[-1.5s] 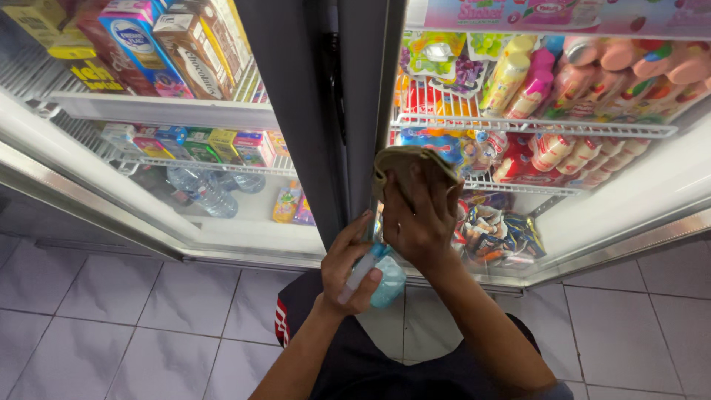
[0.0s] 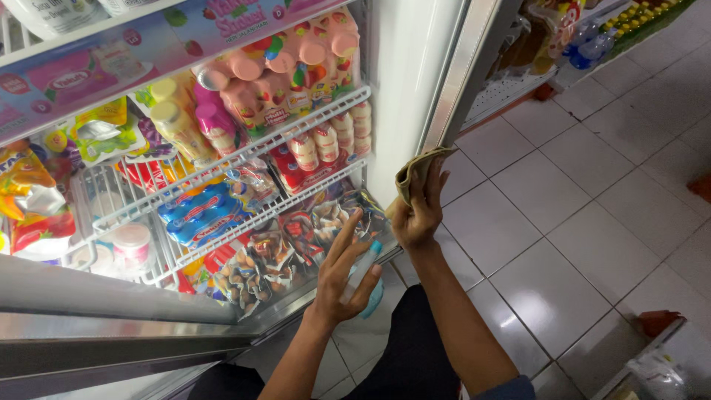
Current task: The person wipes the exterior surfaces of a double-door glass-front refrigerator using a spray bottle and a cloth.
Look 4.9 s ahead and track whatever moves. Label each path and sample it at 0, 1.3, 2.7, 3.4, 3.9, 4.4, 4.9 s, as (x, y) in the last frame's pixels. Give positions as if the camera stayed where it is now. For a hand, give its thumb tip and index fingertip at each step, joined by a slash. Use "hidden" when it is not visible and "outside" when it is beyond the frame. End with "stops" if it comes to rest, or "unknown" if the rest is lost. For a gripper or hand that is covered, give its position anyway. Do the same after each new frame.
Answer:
light blue spray bottle: (367, 283) outside (245, 376) (341, 321) (376, 290) (384, 291) (350, 321)
folded khaki cloth: (420, 170) (174, 308) (326, 251) (389, 218) (383, 211) (419, 204) (386, 229)
left hand: (378, 264)/(374, 243) outside/(140, 384) (239, 363)/(237, 340) (341, 304)/(335, 285) (376, 268)/(369, 249) (387, 270)/(381, 254) (350, 299)/(345, 283)
right hand: (407, 190)/(409, 168) (178, 325)/(147, 330) (318, 268)/(309, 255) (380, 238)/(375, 221) (388, 223)/(381, 217) (407, 214)/(410, 198) (369, 248)/(375, 230)

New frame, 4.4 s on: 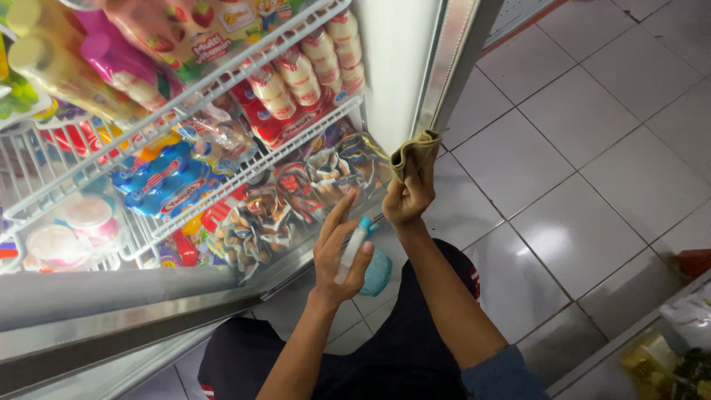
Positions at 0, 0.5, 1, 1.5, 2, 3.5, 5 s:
light blue spray bottle: (368, 264) (329, 297) (233, 362) (224, 385) (256, 358) (359, 291) (298, 359)
folded khaki cloth: (416, 154) (377, 185) (248, 272) (225, 302) (265, 277) (409, 201) (320, 270)
left hand: (371, 240)/(366, 219) (329, 274)/(324, 254) (222, 341)/(212, 324) (211, 367)/(205, 351) (247, 339)/(239, 323) (364, 269)/(355, 253) (304, 332)/(295, 315)
right hand: (401, 167)/(404, 147) (358, 208)/(363, 187) (245, 291)/(233, 279) (213, 327)/(209, 327) (267, 291)/(265, 292) (385, 219)/(391, 202) (324, 273)/(325, 271)

